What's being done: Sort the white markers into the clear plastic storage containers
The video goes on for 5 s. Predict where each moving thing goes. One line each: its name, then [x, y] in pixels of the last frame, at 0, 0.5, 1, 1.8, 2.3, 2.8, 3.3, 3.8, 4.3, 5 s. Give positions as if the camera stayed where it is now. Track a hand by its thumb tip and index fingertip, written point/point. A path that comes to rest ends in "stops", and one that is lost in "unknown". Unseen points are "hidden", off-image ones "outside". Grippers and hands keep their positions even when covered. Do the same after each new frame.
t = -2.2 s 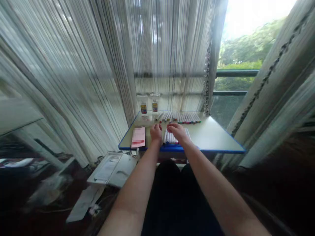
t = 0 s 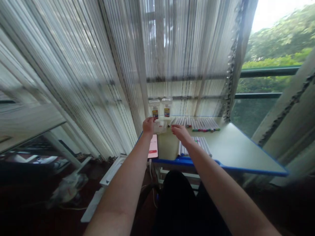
clear plastic hinged case: [160, 127] [156, 128] [165, 118] [242, 126] [225, 125] [219, 125] [223, 128] [229, 140] [239, 140] [235, 137]
left hand: [152, 119]/[155, 119] [147, 122]/[146, 123] [154, 117]/[154, 118] [218, 121]/[215, 116] [202, 114]/[202, 116] [191, 120]/[194, 121] [200, 128]/[199, 124] [210, 133]/[205, 132] [204, 138]/[206, 134] [207, 141]/[210, 137]
right hand: [172, 128]/[169, 128] [161, 126]/[161, 129] [173, 122]/[173, 117] [246, 138]/[243, 128] [243, 143]/[243, 126] [235, 127]/[225, 122] [251, 122]/[247, 120] [227, 142]/[222, 139] [223, 139]/[218, 135] [211, 144]/[204, 138]

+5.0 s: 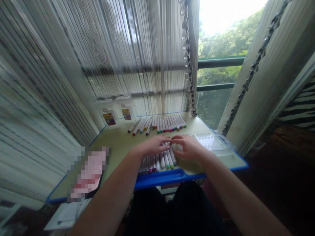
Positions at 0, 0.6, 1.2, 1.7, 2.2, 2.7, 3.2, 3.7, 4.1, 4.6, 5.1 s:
white marker with grey cap: [173, 156] [173, 156] [173, 156] [169, 154] [170, 158] [170, 157] [171, 158] [173, 155] [167, 140] [171, 138] [175, 134]
left hand: [170, 150]/[174, 143] [162, 146]/[166, 140] [163, 144]/[166, 138] [164, 142]/[167, 137] [167, 147]/[165, 142] [164, 147]/[163, 142] [165, 147]/[165, 143] [164, 145]/[163, 141] [158, 129]/[157, 123] [162, 127]/[160, 122] [165, 127]/[165, 127]
right hand: [177, 152]/[169, 144] [167, 152]/[164, 146] [185, 136]/[183, 135] [188, 139]/[184, 136] [186, 139]/[184, 137] [187, 138]/[184, 137] [187, 138]/[184, 137] [187, 138]/[184, 135] [186, 138]/[182, 131] [177, 138]/[174, 136] [178, 138]/[178, 135]

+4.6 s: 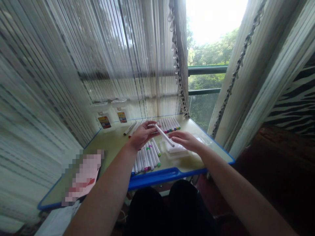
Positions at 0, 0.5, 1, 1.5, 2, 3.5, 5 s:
clear plastic hinged case: [186, 146] [186, 146] [186, 146] [186, 146] [188, 149] [182, 157] [179, 153]
white marker with grey cap: [164, 136] [168, 132] [168, 135] [183, 128] [181, 139] [167, 143] [170, 139]
left hand: [157, 129]/[156, 124] [160, 129]/[160, 128] [163, 131]/[162, 133] [164, 144]/[165, 142] [161, 144]/[165, 144] [162, 136]/[162, 137] [162, 142]/[165, 143]
right hand: [172, 138]/[168, 137] [173, 139]/[173, 136] [172, 143]/[170, 140] [182, 132]/[182, 123] [184, 144]/[175, 127] [174, 140]/[169, 141] [179, 140]/[175, 140]

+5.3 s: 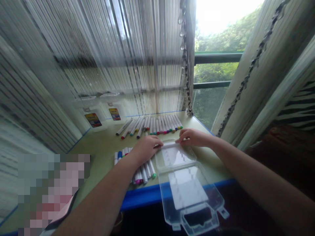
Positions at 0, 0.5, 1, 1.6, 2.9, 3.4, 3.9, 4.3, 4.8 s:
white marker with lime-green cap: [151, 157] [151, 157] [151, 157] [145, 148] [154, 153] [155, 153] [165, 144] [164, 140] [166, 135]
left hand: [160, 147]/[163, 147] [153, 141]/[158, 142] [150, 140]/[155, 141] [140, 140]/[148, 138] [148, 146]/[153, 145] [147, 143]/[152, 144] [155, 137]/[161, 136] [157, 139]/[163, 133] [159, 139]/[160, 138]
right hand: [179, 145]/[175, 144] [182, 140]/[179, 139] [184, 136]/[180, 138] [182, 135]/[179, 137] [180, 135]/[178, 137] [179, 133]/[178, 135] [175, 132]/[177, 138] [169, 144]/[167, 145] [175, 132]/[174, 133]

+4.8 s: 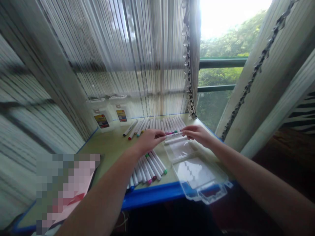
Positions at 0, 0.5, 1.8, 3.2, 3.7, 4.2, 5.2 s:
left hand: [166, 138]/[166, 138] [166, 142]/[167, 139] [168, 145]/[171, 146] [167, 145]/[168, 142] [168, 145]/[168, 145] stops
right hand: [182, 132]/[180, 133] [184, 132]/[183, 133] [191, 129]/[189, 129] [185, 133]/[182, 134] [183, 138]/[180, 137] [183, 138]/[182, 138] [185, 139]/[181, 139]

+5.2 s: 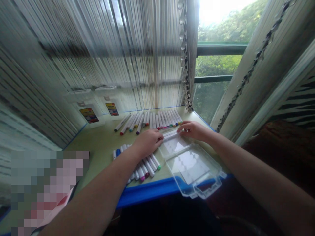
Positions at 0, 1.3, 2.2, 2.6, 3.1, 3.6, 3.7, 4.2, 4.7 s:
white marker with lime-green cap: [170, 133] [170, 133] [170, 133] [170, 133] [171, 133] [170, 133] [171, 133] [172, 121] [173, 120]
left hand: [163, 141]/[163, 141] [163, 141]/[162, 142] [161, 141]/[160, 141] [161, 140]/[160, 141] [162, 140]/[158, 142] [164, 133]/[163, 135] [164, 131]/[164, 132] [161, 138]/[161, 138] [162, 136]/[163, 131]
right hand: [180, 134]/[177, 134] [178, 134]/[176, 136] [182, 133]/[180, 133] [181, 134]/[180, 134] [181, 134]/[180, 135] [178, 134]/[175, 133] [177, 135]/[175, 133] [180, 126]/[180, 129] [180, 125]/[180, 127]

